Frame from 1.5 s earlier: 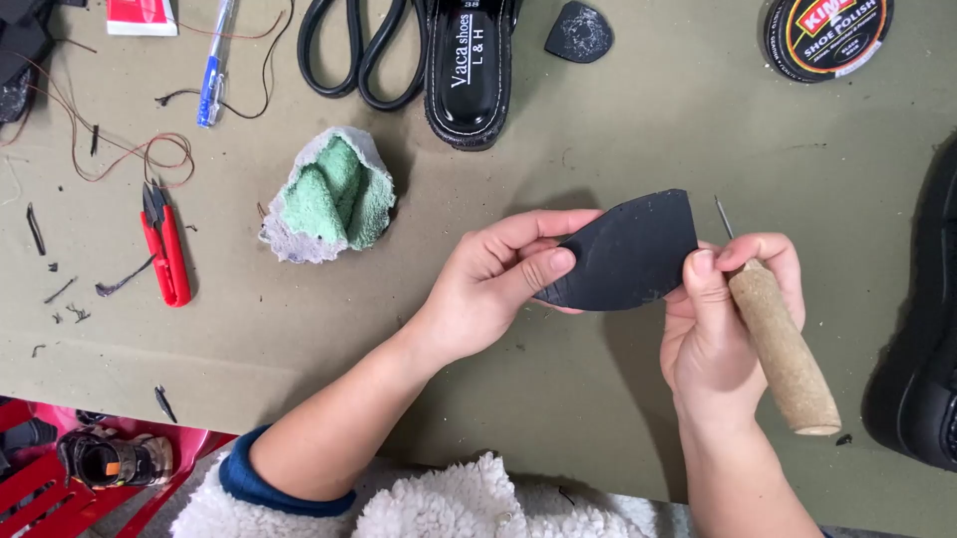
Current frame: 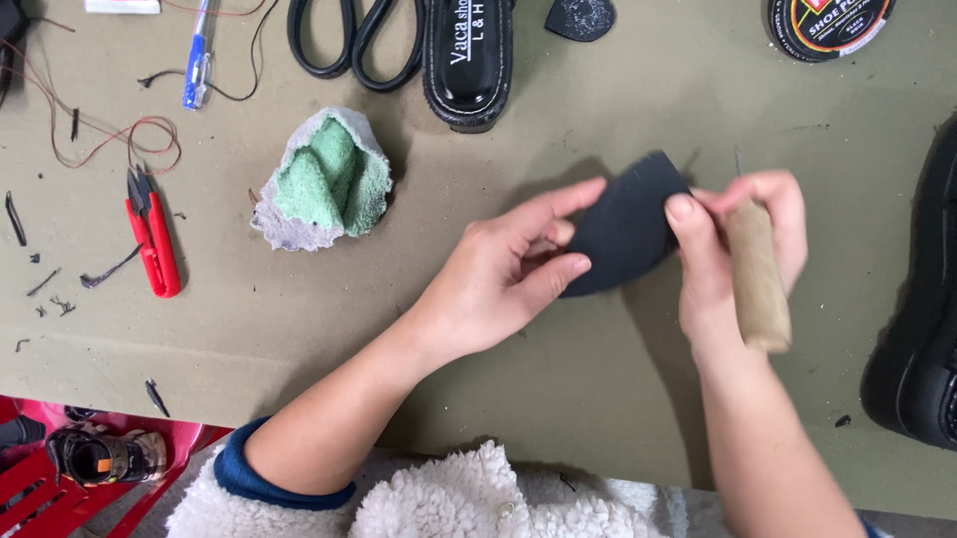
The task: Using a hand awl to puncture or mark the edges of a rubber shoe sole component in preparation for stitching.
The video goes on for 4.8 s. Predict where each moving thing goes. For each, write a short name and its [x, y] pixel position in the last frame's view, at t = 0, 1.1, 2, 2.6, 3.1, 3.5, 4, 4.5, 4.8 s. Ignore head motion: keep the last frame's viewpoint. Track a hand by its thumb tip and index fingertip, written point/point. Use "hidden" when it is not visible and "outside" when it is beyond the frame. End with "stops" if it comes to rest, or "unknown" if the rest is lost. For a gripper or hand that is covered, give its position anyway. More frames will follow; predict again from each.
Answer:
black rubber sole piece: [628, 227] [558, 199] [591, 214] stops
wooden-handled awl: [754, 262] [365, 200] [495, 325] [515, 332] [529, 353] [523, 363] [504, 364] [517, 336] [524, 350]
left hand: [581, 261]/[598, 186] [367, 209]/[347, 202] [533, 319]/[538, 307] [549, 321]/[555, 311] [558, 337]/[562, 330] [552, 349]/[556, 340] [535, 353]/[543, 338] [544, 319]/[550, 320] [550, 333]/[557, 335]
right hand: [679, 199]/[718, 215] [507, 260]/[585, 152] [601, 274]/[592, 162] [606, 246]/[584, 178] [600, 211]/[585, 178] [601, 214]/[585, 178] [600, 214]/[585, 178] [599, 214]/[582, 181] [594, 201]/[584, 180]

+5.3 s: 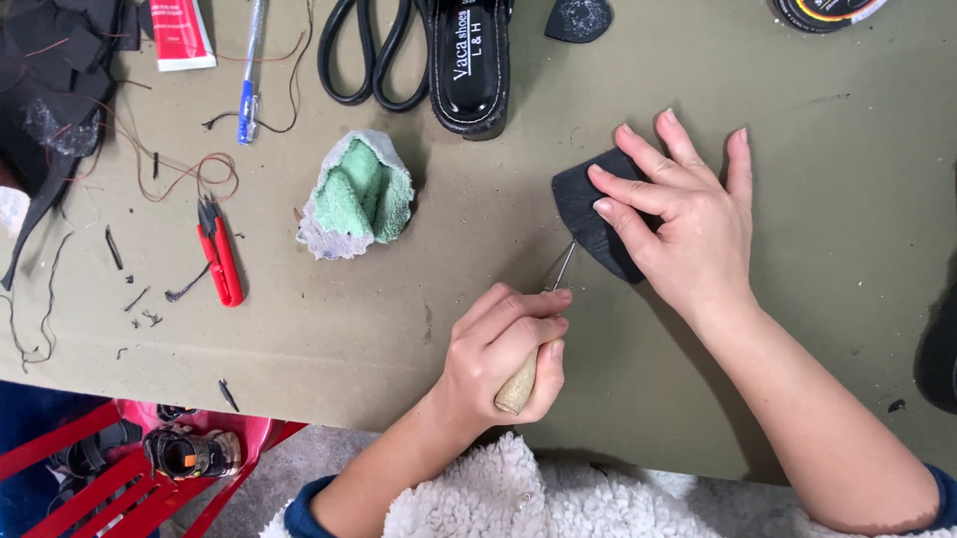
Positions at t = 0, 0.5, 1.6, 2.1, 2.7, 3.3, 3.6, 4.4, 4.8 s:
wooden-handled awl: [531, 353] [512, 341] [485, 334] [515, 317] [513, 338] [536, 315] [532, 340] [522, 315] [520, 331]
left hand: [555, 337]/[558, 335] [536, 333]/[548, 325] [512, 323]/[517, 315] [541, 304]/[545, 302] [533, 319]/[542, 324] [557, 297]/[565, 296] [554, 326]/[562, 325] [540, 295]/[552, 298] [539, 314]/[547, 320]

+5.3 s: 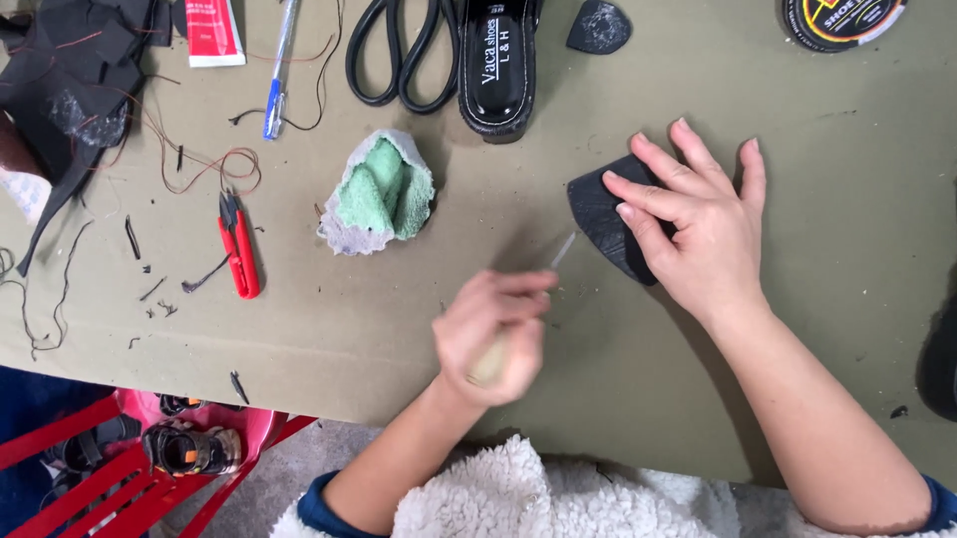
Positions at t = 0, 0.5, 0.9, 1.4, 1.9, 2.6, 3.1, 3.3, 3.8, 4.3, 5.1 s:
black rubber sole piece: [618, 217] [617, 215] [620, 216] [617, 214] [614, 220] [617, 218] [614, 224] [614, 225] [614, 225] [615, 223] [643, 236]
wooden-handled awl: [505, 329] [475, 291] [513, 299] [529, 316] [531, 349] [566, 365] [548, 376] [569, 364] [587, 375] [582, 391] [531, 402]
left hand: [526, 312]/[536, 314] [487, 279]/[499, 277] [537, 288]/[544, 288] [545, 302]/[552, 305] [558, 337]/[565, 332] [585, 351]/[591, 354] [568, 359]/[579, 358] [593, 349]/[596, 348] [612, 359]/[610, 357] [602, 379]/[604, 380] [555, 396]/[564, 383]
right hand: [625, 203]/[608, 185] [623, 217]/[607, 187] [619, 203]/[607, 184] [618, 201]/[595, 184] [640, 204]/[623, 162] [628, 203]/[609, 179] [643, 216]/[612, 185] [639, 220]/[618, 182] [618, 194]/[623, 176] [620, 198]/[624, 156] [669, 182]/[680, 172]

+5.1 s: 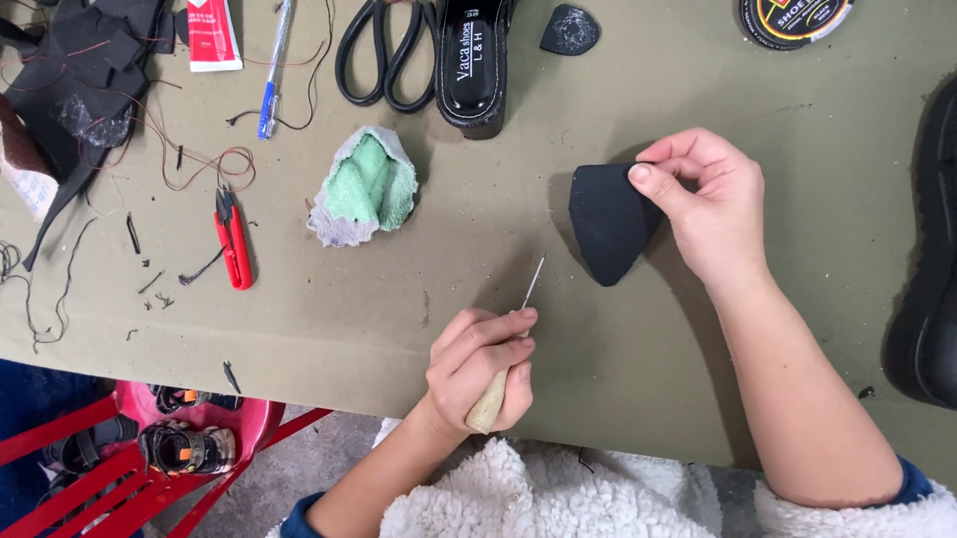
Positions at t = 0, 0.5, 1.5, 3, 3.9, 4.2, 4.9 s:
black rubber sole piece: [613, 218] [598, 220] [591, 224] stops
wooden-handled awl: [499, 368] [538, 338] [552, 367] [559, 367] [560, 404] [559, 368] [576, 398]
left hand: [521, 360]/[532, 351] [560, 327]/[566, 323] [568, 351]/[572, 357] [576, 352]/[584, 355] [579, 388]/[581, 383] [578, 354]/[588, 356] [597, 387]/[596, 385]
right hand: [635, 165]/[645, 156] [594, 191]/[602, 152] [571, 172]/[611, 103] [574, 163]/[616, 105] [572, 169]/[617, 105] [584, 160]/[619, 108] [582, 161]/[617, 109]

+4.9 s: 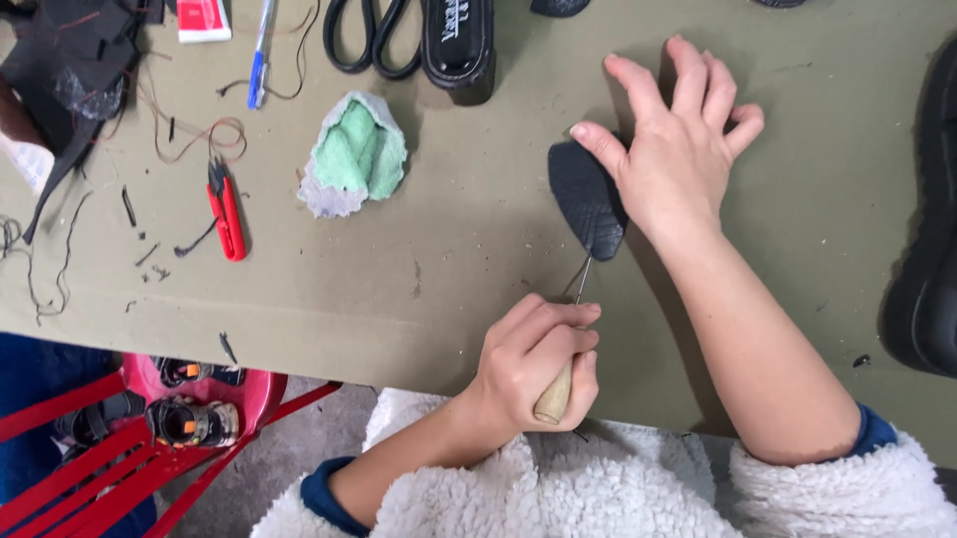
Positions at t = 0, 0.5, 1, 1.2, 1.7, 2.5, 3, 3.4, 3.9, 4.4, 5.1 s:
wooden-handled awl: [564, 362] [549, 371] [570, 318] [578, 317] [571, 369] [568, 381] [572, 327] [579, 322] [576, 361] [571, 376] [582, 357]
left hand: [585, 349]/[584, 349] [574, 354]/[577, 355] [585, 303]/[596, 303] [592, 303]/[600, 303] [591, 354]/[591, 356] [590, 370]/[589, 373] [591, 314]/[594, 316] [596, 308]/[600, 311] [596, 347]/[596, 350] [592, 360]/[591, 361] [604, 334]/[608, 337]

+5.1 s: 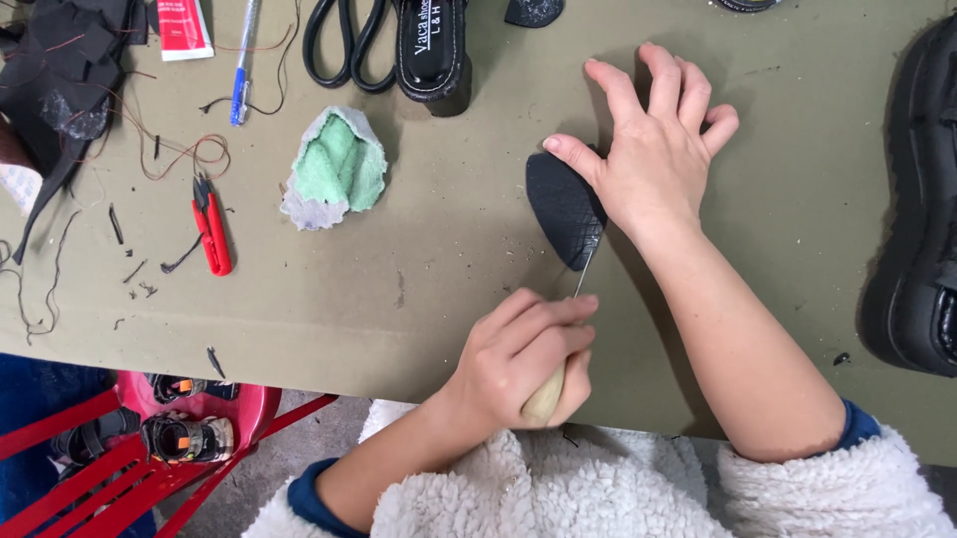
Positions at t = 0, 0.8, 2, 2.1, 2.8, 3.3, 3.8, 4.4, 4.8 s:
black rubber sole piece: [567, 208] [565, 208] [580, 209] [583, 207] [595, 258] [527, 228] [531, 221] [534, 208] [532, 209]
wooden-handled awl: [555, 362] [552, 356] [459, 321] [451, 320] [424, 322] [397, 297] [413, 300] [514, 283] [520, 281]
left hand: [576, 339]/[580, 342] [576, 341]/[576, 341] [479, 316]/[484, 311] [474, 316]/[479, 311] [442, 318]/[449, 306] [409, 301]/[414, 287] [425, 301]/[436, 286] [532, 285]/[535, 246] [540, 280]/[540, 243]
right hand: [546, 141]/[592, 77] [544, 141]/[591, 76] [578, 186]/[600, 166] [588, 184]/[610, 165] [566, 212]/[551, 216] [577, 246]/[597, 182] [579, 241]/[565, 202] [566, 222]/[572, 196] [570, 208]/[572, 196]

